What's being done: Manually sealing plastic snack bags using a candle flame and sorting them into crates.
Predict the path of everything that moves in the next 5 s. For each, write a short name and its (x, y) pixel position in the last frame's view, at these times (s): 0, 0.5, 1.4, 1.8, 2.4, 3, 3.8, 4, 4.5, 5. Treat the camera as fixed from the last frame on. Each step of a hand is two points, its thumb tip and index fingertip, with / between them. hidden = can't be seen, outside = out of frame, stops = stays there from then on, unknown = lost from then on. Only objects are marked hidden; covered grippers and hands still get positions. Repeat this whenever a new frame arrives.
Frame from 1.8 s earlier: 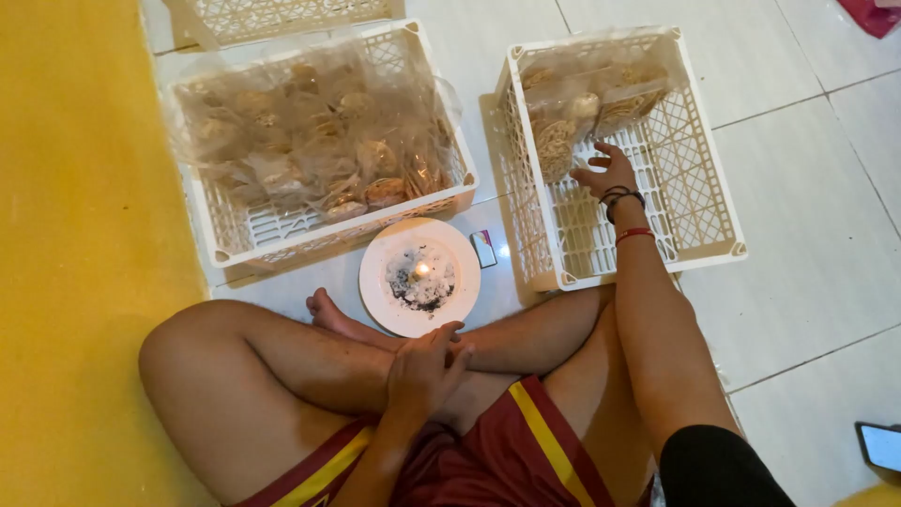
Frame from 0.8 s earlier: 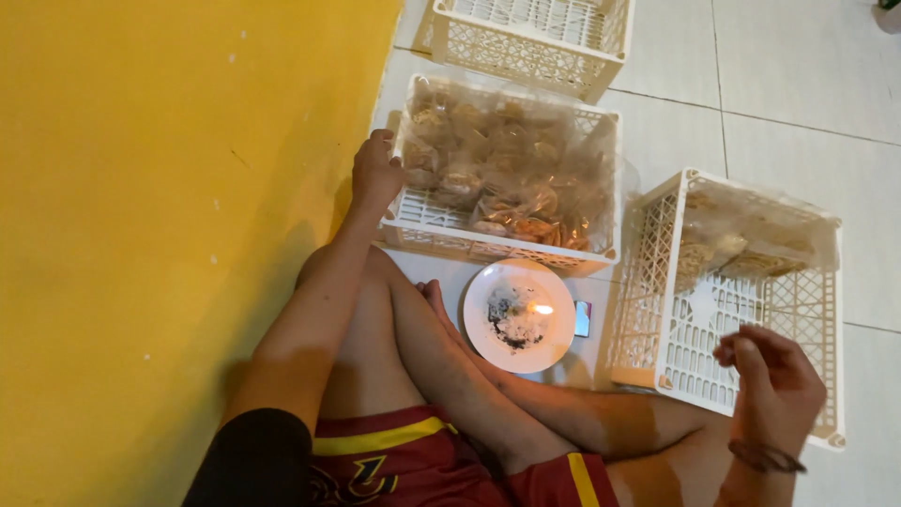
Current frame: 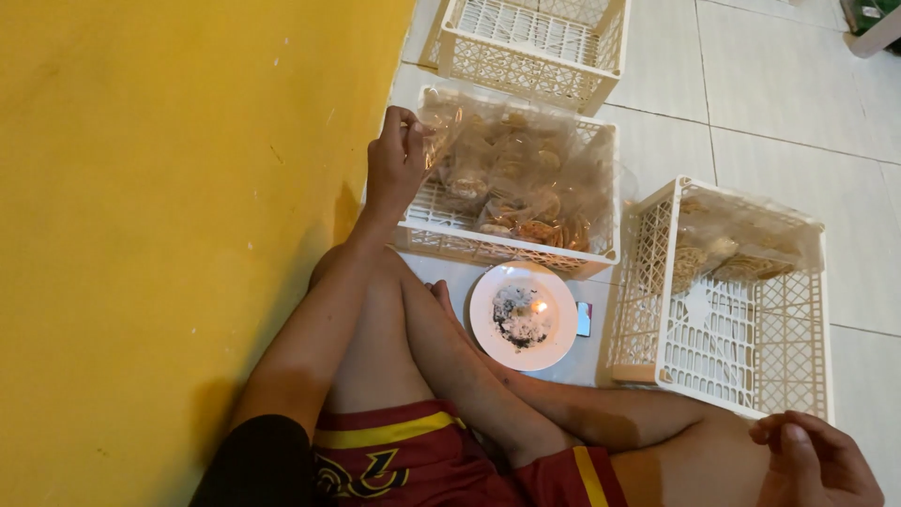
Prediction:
clear plastic bag of round crackers: (438, 145) (483, 342) (517, 451) (517, 451) (524, 451) (519, 458) stops
left hand: (416, 131)/(414, 126) (440, 247)/(441, 241) (506, 431)/(512, 440) (513, 419)/(515, 421) (534, 407)/(530, 398) (540, 415)/(534, 398) (546, 459)/(549, 397) (548, 470)/(547, 426) (540, 469)/(536, 425) (542, 463)/(536, 445)
right hand: (795, 432)/(792, 422) (501, 439)/(558, 350) (554, 433)/(568, 438) (559, 431)/(571, 437) (580, 432)/(593, 406) (555, 431)/(560, 429) (576, 442)/(583, 441) (591, 442)/(588, 460) (593, 424)/(564, 413) (591, 406)/(560, 404)

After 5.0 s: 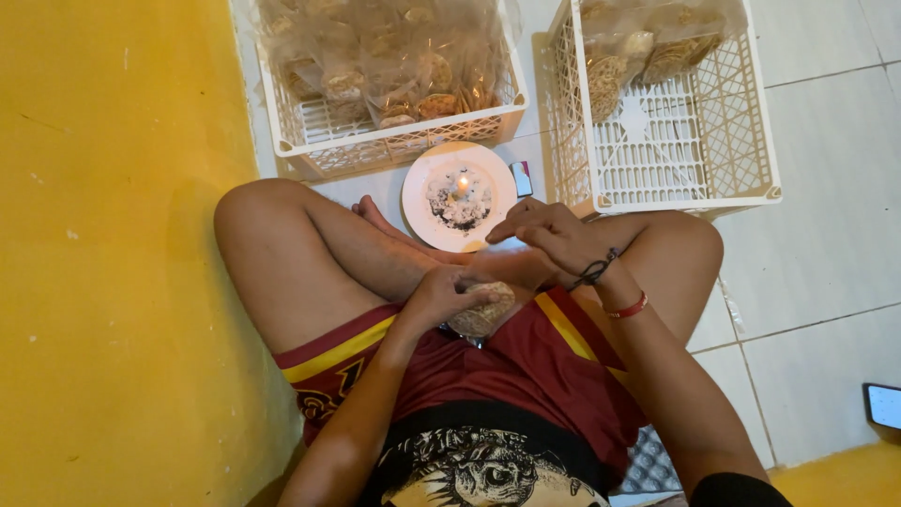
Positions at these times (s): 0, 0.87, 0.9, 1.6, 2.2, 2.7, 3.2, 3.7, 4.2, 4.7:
clear plastic bag of round crackers: (483, 304) (482, 292) (483, 292) (483, 292) (483, 290) (482, 293) (484, 293) (483, 290) (485, 281) (488, 248)
left hand: (496, 299)/(491, 288) (496, 292)/(488, 263) (495, 293)/(489, 262) (475, 243)/(487, 235) (465, 235)/(476, 226) (456, 244)/(476, 243) (478, 257)/(475, 250) (465, 247)/(464, 220) (462, 230)/(467, 226) (459, 201)/(465, 200)
right hand: (524, 231)/(495, 239) (520, 260)/(521, 222) (515, 262)/(514, 229) (518, 254)/(512, 241) (517, 250)/(509, 234) (526, 265)/(512, 254) (516, 267)/(510, 254) (515, 255)/(515, 252) (520, 231)/(519, 234) (525, 204)/(522, 205)

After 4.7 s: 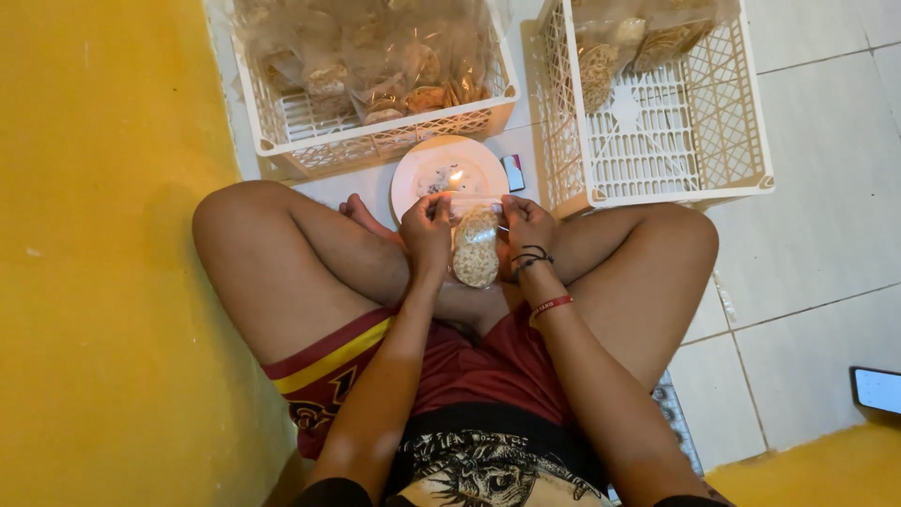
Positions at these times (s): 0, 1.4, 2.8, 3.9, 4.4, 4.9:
clear plastic bag of round crackers: (476, 245) (480, 232) (472, 223) (511, 247) (488, 235) (486, 237)
left hand: (444, 199)/(450, 197) (451, 195)/(458, 192) (446, 186)/(450, 185) (479, 227)/(489, 225) (444, 206)/(450, 206) (444, 202)/(449, 206)
right hand: (512, 198)/(509, 199) (513, 185)/(510, 189) (497, 176)/(495, 183) (549, 221)/(541, 228) (504, 193)/(503, 195) (505, 186)/(505, 189)

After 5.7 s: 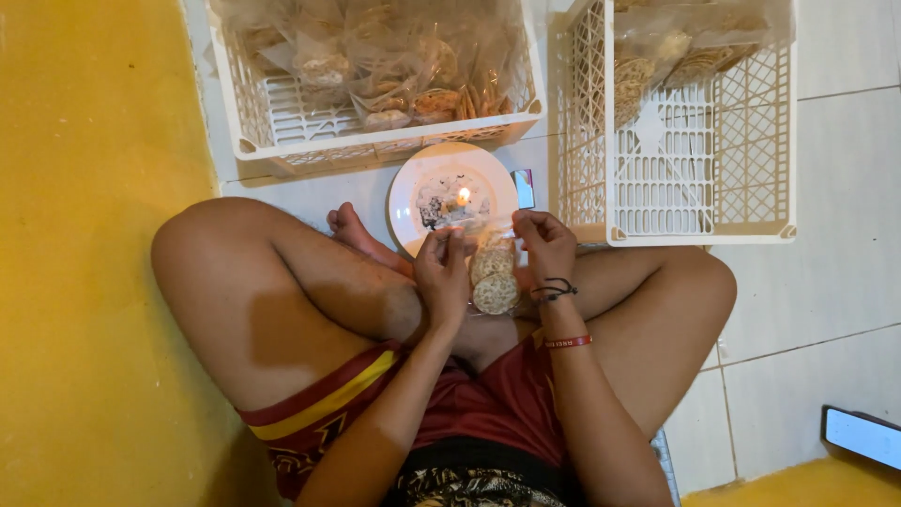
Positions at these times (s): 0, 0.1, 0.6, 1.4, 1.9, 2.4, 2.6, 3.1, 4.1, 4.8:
clear plastic bag of round crackers: (494, 273) (495, 273) (518, 282) (531, 285) (538, 293) (536, 288) (525, 282) (486, 260) (482, 248) (483, 251)
left hand: (456, 230)/(459, 232) (460, 233)/(463, 233) (496, 250)/(502, 248) (517, 263)/(523, 261) (528, 271)/(533, 271) (519, 265)/(526, 261) (508, 256)/(515, 252) (448, 231)/(441, 224) (432, 234)/(444, 233) (444, 247)/(453, 245)
right hand: (519, 213)/(519, 215) (523, 217)/(525, 205) (540, 249)/(545, 204) (530, 258)/(534, 249) (531, 263)/(535, 254) (551, 273)/(551, 270) (548, 261)/(547, 251) (505, 208)/(500, 211) (490, 194)/(488, 198) (481, 201)/(482, 210)

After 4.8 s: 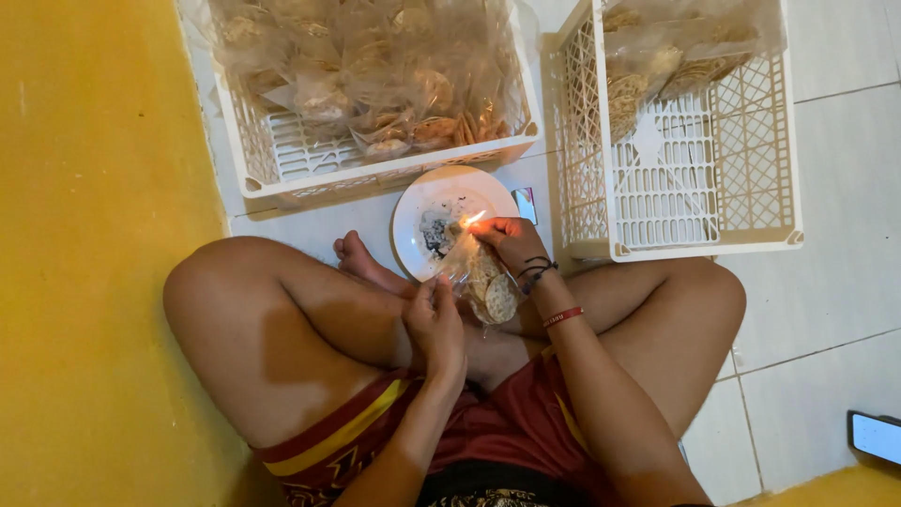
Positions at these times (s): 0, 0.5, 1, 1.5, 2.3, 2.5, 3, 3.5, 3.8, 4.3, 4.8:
clear plastic bag of round crackers: (483, 280) (489, 269) (493, 264) (484, 280) (491, 269) (493, 263) (480, 282) (483, 339) (496, 373) (528, 447) (562, 501)
left hand: (443, 281)/(452, 278) (444, 263)/(458, 260) (446, 253)/(457, 251) (441, 277)/(446, 275) (445, 257)/(454, 253) (447, 248)/(456, 247) (442, 283)/(451, 276) (443, 356)/(450, 343) (463, 389)/(469, 376) (496, 461)/(506, 439) outside/(539, 501)
right hand: (478, 229)/(479, 238) (493, 217)/(491, 221) (499, 211)/(498, 217) (483, 227)/(479, 230) (495, 214)/(494, 221) (503, 208)/(501, 214) (478, 232)/(475, 234) (540, 322)/(514, 294) (539, 341)/(529, 343) (567, 416)/(551, 365) (611, 449)/(576, 417)

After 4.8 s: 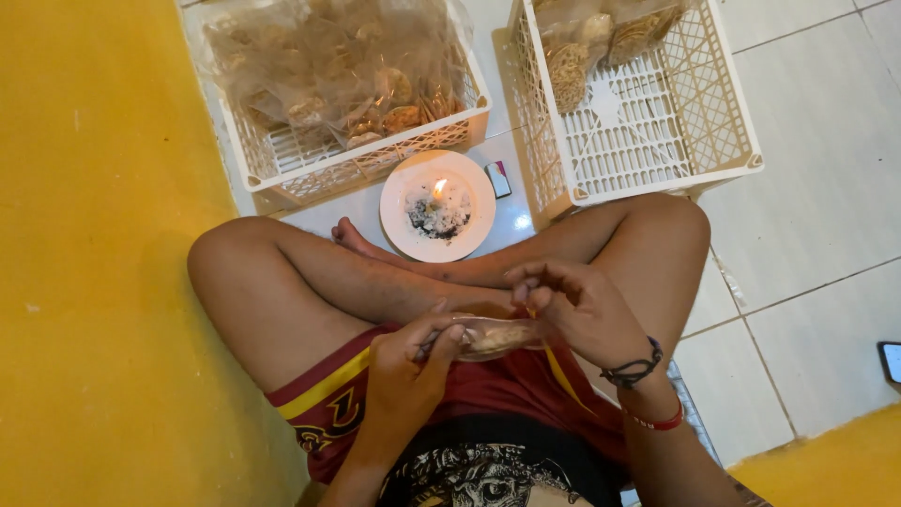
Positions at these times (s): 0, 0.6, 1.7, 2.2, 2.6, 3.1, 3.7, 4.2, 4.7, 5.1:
clear plastic bag of round crackers: (493, 337) (499, 321) (502, 306) (499, 304) (486, 306) (596, 222) (616, 59) (630, 39) stops
left hand: (460, 332)/(467, 329) (458, 318)/(470, 310) (471, 294)/(487, 292) (460, 295)/(477, 295) (474, 309)/(483, 295) (494, 292)/(489, 256) (487, 285)/(483, 272) stops
right hand: (533, 293)/(509, 283) (540, 304)/(537, 310) (543, 301)/(540, 282) (535, 296)/(530, 281) (512, 298)/(517, 295) (647, 215)/(647, 202) (636, 38)/(638, 38) (652, 80)/(656, 69) (563, 107)/(576, 84) (570, 98)/(579, 82)

